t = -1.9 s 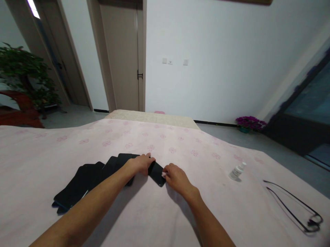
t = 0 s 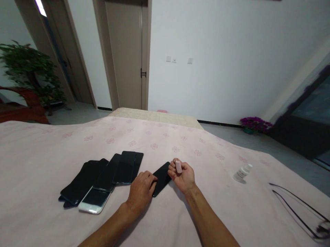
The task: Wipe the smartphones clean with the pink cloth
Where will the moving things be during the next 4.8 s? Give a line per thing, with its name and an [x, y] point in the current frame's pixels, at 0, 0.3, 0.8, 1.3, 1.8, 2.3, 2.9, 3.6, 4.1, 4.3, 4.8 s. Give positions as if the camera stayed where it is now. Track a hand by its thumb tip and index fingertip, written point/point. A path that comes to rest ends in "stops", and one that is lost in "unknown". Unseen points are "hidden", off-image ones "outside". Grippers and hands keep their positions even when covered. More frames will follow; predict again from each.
small folded pink cloth: [178, 167] [172, 165] [167, 168] [163, 172] [164, 170] [169, 167] [169, 168] [167, 171] [170, 168] [167, 170] [164, 170]
left hand: [155, 182]/[158, 182] [157, 188]/[158, 178] [153, 196]/[159, 182] [160, 198]/[162, 182] stops
right hand: [177, 164]/[178, 164] [174, 163]/[171, 164] [169, 168]/[166, 168] [166, 173]/[162, 172] [168, 173]/[164, 172] [173, 170]/[168, 168] [173, 171]/[168, 169] [171, 173]/[167, 171] [174, 170]/[170, 168] [172, 173]/[167, 171] [169, 172]/[164, 171]

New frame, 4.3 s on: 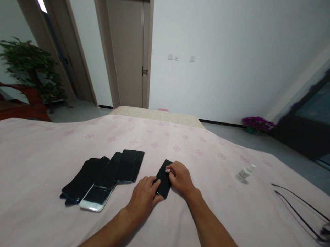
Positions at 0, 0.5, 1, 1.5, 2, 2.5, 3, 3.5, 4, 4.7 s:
right hand: [173, 172]/[168, 170] [170, 171]/[165, 170] [170, 166]/[166, 164] [171, 166]/[166, 163] [172, 172]/[165, 168] [176, 174]/[169, 170] [177, 173]/[170, 169] [176, 171]/[171, 169] [176, 170]/[170, 167] [175, 173]/[169, 170]

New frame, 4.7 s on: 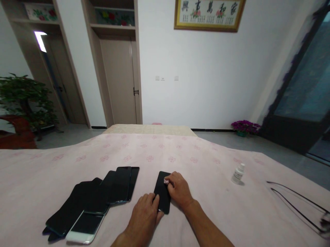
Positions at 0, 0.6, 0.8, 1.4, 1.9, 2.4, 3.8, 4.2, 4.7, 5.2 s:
small folded pink cloth: [166, 181] [165, 181] [161, 187] [162, 184] [167, 178] [165, 179] [157, 175] [157, 177] [157, 176] [160, 175]
right hand: [172, 184]/[165, 182] [170, 183]/[163, 181] [167, 187]/[161, 187] [163, 187]/[160, 187] [168, 180]/[165, 179] [168, 181]/[164, 179] [160, 175]/[156, 174] [160, 177]/[157, 177] [160, 176]/[157, 175] [163, 176]/[160, 175]

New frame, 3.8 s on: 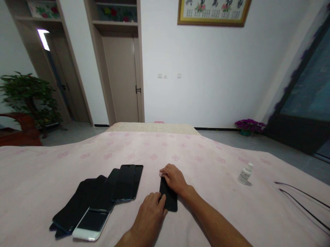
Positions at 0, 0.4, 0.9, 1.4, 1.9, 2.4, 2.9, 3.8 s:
small folded pink cloth: [161, 174] [161, 176] [161, 174] [164, 174] [166, 179] [168, 182] [168, 189] [168, 192]
left hand: [161, 208]/[166, 197] [161, 208]/[166, 198] [161, 208]/[166, 198] [161, 208]/[166, 198] [161, 208]/[166, 198] [162, 209]/[165, 203] [149, 191]/[159, 185] [158, 185]/[169, 173]
right hand: [164, 174]/[160, 173] [164, 176]/[161, 176] [164, 174]/[161, 174] [167, 175]/[164, 174] [170, 181]/[166, 180] [172, 184]/[169, 183] [175, 192]/[168, 190] [174, 194]/[169, 193]

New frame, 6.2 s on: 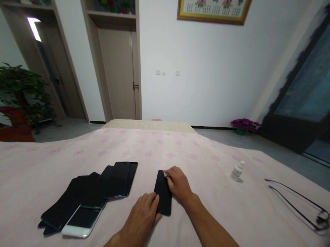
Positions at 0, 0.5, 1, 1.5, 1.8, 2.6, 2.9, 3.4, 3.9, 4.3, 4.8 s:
small folded pink cloth: [166, 174] [165, 172] [164, 172] [161, 174] [158, 177] [159, 181] [158, 180] [161, 177] [164, 177] [160, 185] [164, 183]
left hand: [154, 211]/[160, 198] [155, 212]/[160, 197] [159, 218]/[161, 198] [156, 213]/[161, 198] stops
right hand: [169, 176]/[164, 175] [169, 174]/[163, 172] [168, 174]/[163, 172] [165, 177]/[160, 175] [162, 179]/[157, 178] [164, 184]/[158, 182] [164, 183]/[158, 181] [166, 180]/[161, 178] [169, 180]/[163, 178] [167, 188]/[161, 186] [171, 185]/[165, 184]

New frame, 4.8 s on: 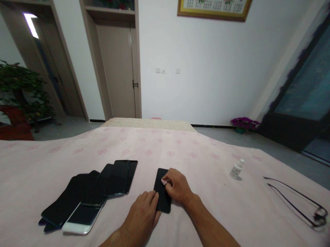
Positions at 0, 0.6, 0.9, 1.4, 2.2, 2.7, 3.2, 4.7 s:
right hand: [170, 183]/[165, 182] [170, 183]/[165, 182] [171, 179]/[166, 177] [170, 180]/[164, 177] [166, 184]/[158, 182] [166, 178]/[159, 177] [168, 179]/[161, 177] [165, 179]/[158, 178]

